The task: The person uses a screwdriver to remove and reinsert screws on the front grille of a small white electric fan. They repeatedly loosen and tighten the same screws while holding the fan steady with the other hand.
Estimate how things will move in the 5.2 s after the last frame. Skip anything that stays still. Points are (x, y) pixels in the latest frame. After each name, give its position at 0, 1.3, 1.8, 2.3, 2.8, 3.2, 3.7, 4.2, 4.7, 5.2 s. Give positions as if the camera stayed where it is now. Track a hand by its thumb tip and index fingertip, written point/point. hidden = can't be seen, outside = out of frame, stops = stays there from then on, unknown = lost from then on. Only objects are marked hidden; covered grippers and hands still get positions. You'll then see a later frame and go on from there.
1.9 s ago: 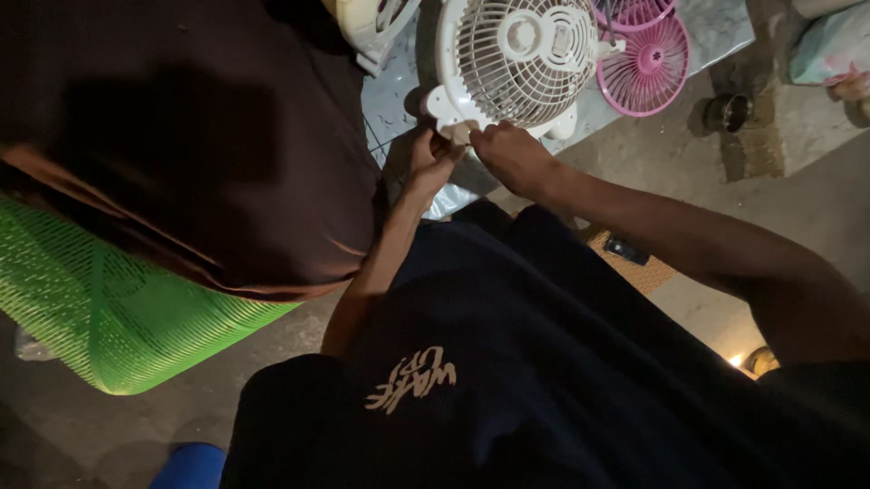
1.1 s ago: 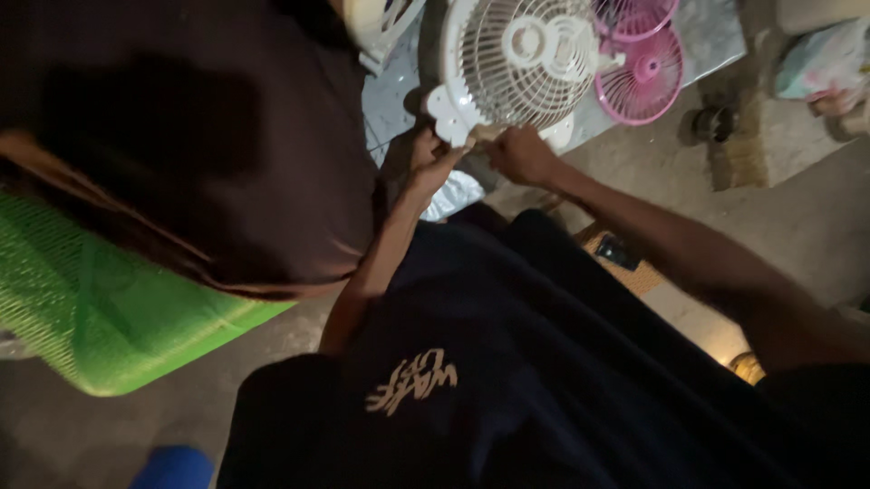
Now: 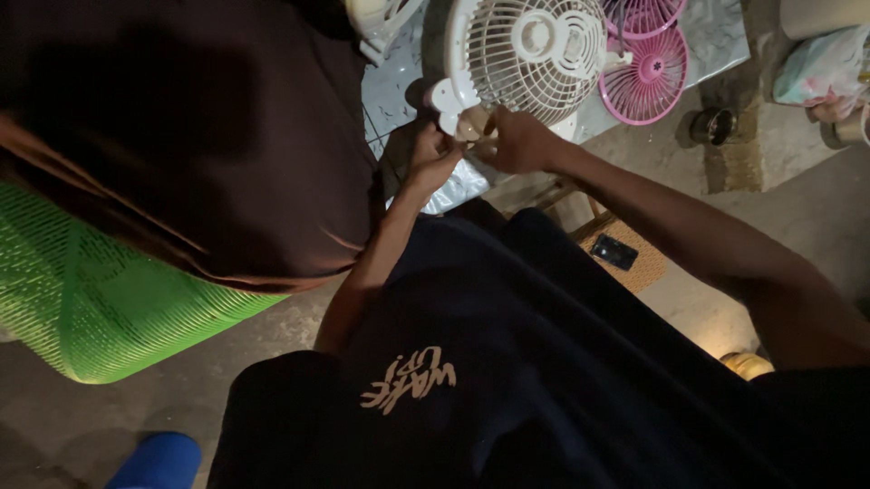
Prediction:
small white electric fan: (525, 52) (526, 62) (524, 66) (520, 67) (526, 62) (521, 62) (525, 63) (513, 63) stops
yellow-handled screwdriver: (480, 140) (479, 146) (482, 150) (468, 151) (476, 151) (465, 150) (483, 156) (476, 150) (478, 139) (474, 156)
left hand: (464, 146)/(459, 126) (465, 144)/(457, 130) (465, 152)/(451, 137) (464, 149)/(455, 130) (466, 150)/(453, 131) (463, 148)/(448, 129) (461, 149)/(450, 129) (416, 120)/(437, 117) (416, 116)/(435, 111) (440, 144)/(434, 126)
right hand: (477, 152)/(490, 131) (497, 166)/(499, 153) (482, 161)/(489, 147) (478, 161)/(484, 160) (488, 170)/(484, 146) (492, 178)/(482, 156) (486, 148)/(481, 174) (479, 147)/(482, 165) (483, 144)/(466, 145) (479, 170)/(481, 161)

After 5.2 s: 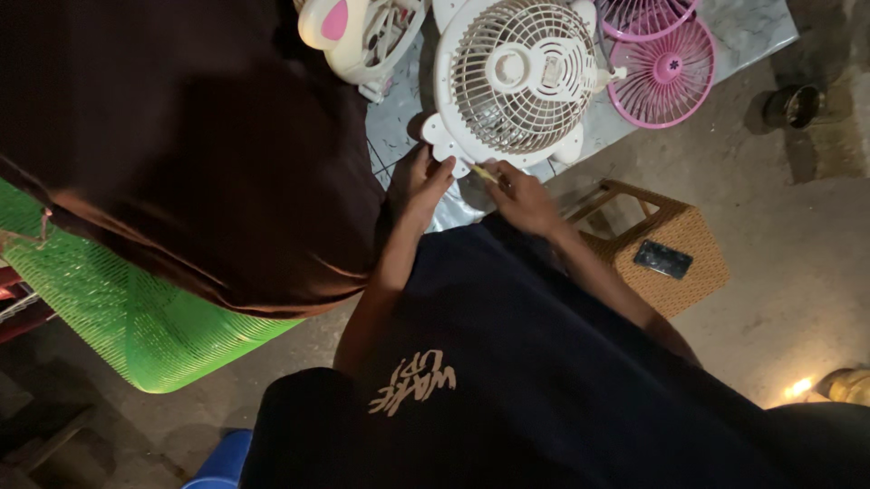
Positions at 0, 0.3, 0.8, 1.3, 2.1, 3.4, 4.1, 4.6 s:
yellow-handled screwdriver: (483, 173) (484, 167) (461, 164) (482, 168) (478, 167) (473, 151) (473, 151) (462, 131)
left hand: (452, 163)/(446, 146) (457, 171)/(441, 141) (463, 169)/(458, 153) (465, 166)/(458, 149) (476, 167)/(466, 154) (470, 162)/(456, 145) stops
right hand: (488, 185)/(491, 176) (492, 176)/(488, 164) (481, 183)/(475, 170) (478, 183)/(480, 178) (484, 172)/(500, 169) (485, 158)/(478, 148) (485, 163)/(499, 168) (472, 134)/(472, 131)

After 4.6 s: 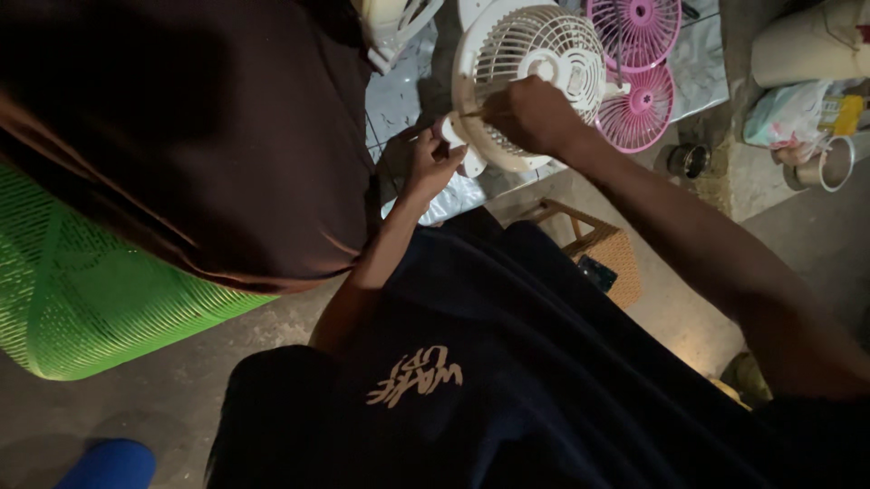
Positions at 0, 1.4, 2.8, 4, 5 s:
yellow-handled screwdriver: (478, 114) (467, 121) (458, 129) (502, 184) (557, 168)
left hand: (463, 150)/(448, 132) (462, 144)/(445, 132) (462, 146)/(449, 125) (413, 119)/(441, 116) (413, 72)/(404, 64)
right hand: (489, 120)/(486, 117) (467, 134)/(482, 127) (487, 137)/(469, 122) (501, 194)/(500, 195) (520, 174)/(533, 170)

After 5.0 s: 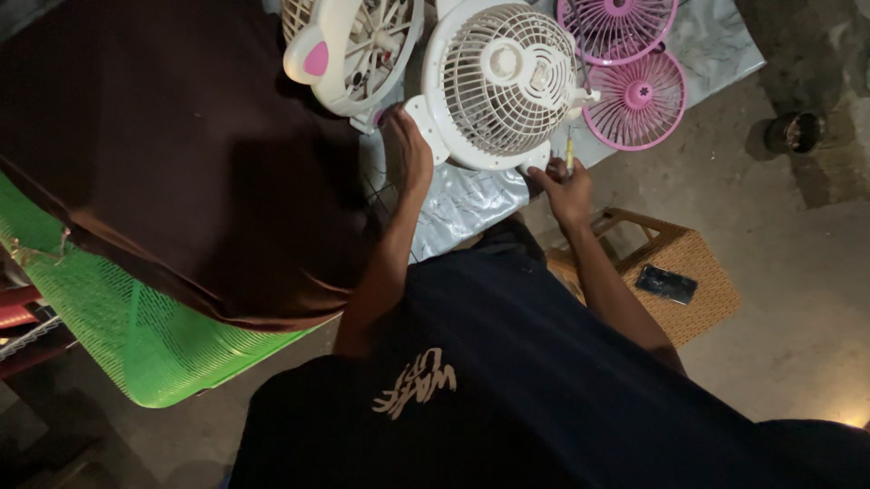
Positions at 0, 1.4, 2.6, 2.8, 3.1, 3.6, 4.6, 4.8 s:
yellow-handled screwdriver: (570, 155) (550, 189) (588, 188) (586, 187) (587, 186) (587, 186) (510, 159) (512, 157)
left hand: (405, 114)/(402, 109) (402, 186)/(399, 182) (491, 164)/(490, 160) (495, 166)/(494, 161) (498, 166)/(498, 159) (498, 167)/(493, 158) (444, 143)/(440, 140) (452, 152)/(443, 147)
right hand: (531, 171)/(547, 163) (546, 199)/(540, 204) (583, 195)/(577, 203) (582, 194)/(576, 202) (583, 191)/(574, 198) (582, 194)/(575, 201) (512, 166)/(511, 160) (516, 164)/(516, 154)

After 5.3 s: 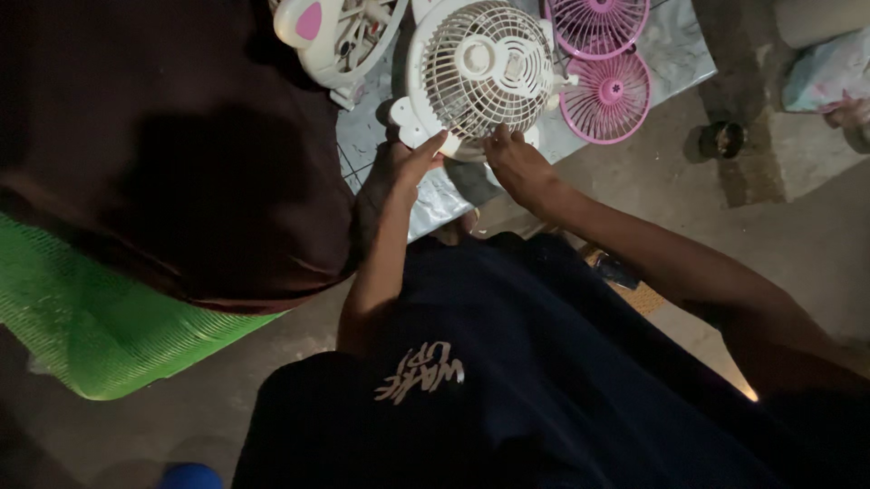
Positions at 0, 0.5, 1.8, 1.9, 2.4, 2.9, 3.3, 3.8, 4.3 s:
yellow-handled screwdriver: (487, 151) (490, 146) (483, 143) (484, 145) (472, 139) (465, 143) (464, 143) (473, 152) (474, 147)
left hand: (443, 136)/(440, 132) (445, 135)/(438, 142) (437, 127)/(421, 122) (437, 128)/(422, 120) (434, 127)/(428, 129) stops
right hand: (510, 170)/(495, 145) (499, 154)/(499, 133) (502, 159)/(497, 138) (501, 159)/(494, 139) (490, 166)/(481, 138) (480, 168)/(479, 141) (478, 157)/(476, 150) stops

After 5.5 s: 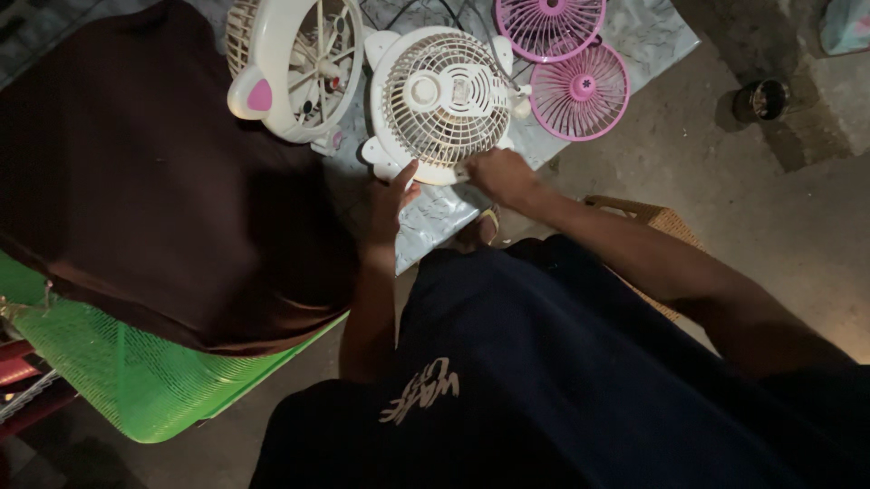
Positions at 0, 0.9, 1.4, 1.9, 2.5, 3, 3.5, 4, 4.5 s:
small white electric fan: (442, 102) (447, 95) (453, 76) (446, 73) (440, 80) stops
yellow-handled screwdriver: (465, 170) (529, 127) (557, 111) (568, 100) (540, 161) (549, 171) stops
left hand: (414, 169)/(409, 166) (434, 173)/(413, 161) (402, 126)/(354, 103) (380, 181)/(370, 169) (378, 211)/(370, 206) (408, 183)/(408, 180) (435, 175)/(435, 170) stops
right hand: (474, 174)/(474, 171) (529, 142)/(529, 143) (554, 123)/(550, 125) (561, 114)/(565, 110) (537, 177)/(542, 174) (546, 185)/(549, 181) stops

